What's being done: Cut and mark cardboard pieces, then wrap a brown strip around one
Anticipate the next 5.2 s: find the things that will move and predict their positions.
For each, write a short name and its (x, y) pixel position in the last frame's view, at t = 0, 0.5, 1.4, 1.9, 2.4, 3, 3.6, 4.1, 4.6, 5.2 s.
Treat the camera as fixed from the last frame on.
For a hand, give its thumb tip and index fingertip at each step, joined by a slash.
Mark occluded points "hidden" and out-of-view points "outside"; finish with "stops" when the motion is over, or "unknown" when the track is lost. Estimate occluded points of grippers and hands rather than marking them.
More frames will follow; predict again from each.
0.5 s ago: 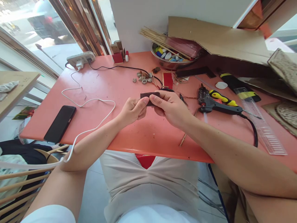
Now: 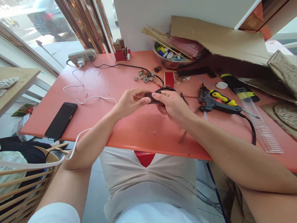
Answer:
folded brown cardboard strip: (152, 98) (150, 99) (147, 100) (148, 104) (147, 106) (147, 105) (152, 103) (147, 106) stops
left hand: (155, 99)/(150, 97) (157, 96)/(144, 113) (155, 85)/(136, 111) (157, 89)/(134, 108) unknown
right hand: (143, 92)/(153, 101) (145, 93)/(152, 112) (143, 100)/(147, 104) (138, 110)/(146, 104) (138, 111)/(142, 102) (140, 112)/(142, 102) (147, 109)/(150, 102) (143, 113)/(143, 110) (142, 112)/(141, 106) (150, 112)/(146, 108)

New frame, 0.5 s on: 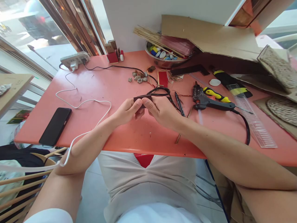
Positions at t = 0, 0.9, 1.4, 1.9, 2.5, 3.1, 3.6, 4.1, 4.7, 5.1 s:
folded brown cardboard strip: (142, 100) (140, 101) (142, 106) (141, 107) (142, 106) (147, 104) (141, 107) stops
left hand: (148, 98)/(138, 114) (145, 87)/(130, 113) (148, 90)/(128, 111) unknown
right hand: (136, 95)/(146, 114) (134, 103)/(140, 105) (132, 112)/(140, 105) (132, 113)/(136, 103) (134, 114)/(137, 104) (143, 110)/(145, 103) (137, 114)/(138, 111) (137, 114)/(136, 107) (145, 113)/(141, 109) (143, 114)/(143, 108)

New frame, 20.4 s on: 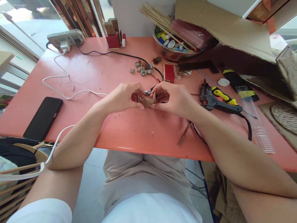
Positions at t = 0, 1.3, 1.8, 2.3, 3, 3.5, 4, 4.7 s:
left hand: (141, 107)/(143, 98) (140, 105)/(144, 99) (140, 105)/(140, 96) (142, 105)/(139, 97) (139, 105)/(138, 97) stops

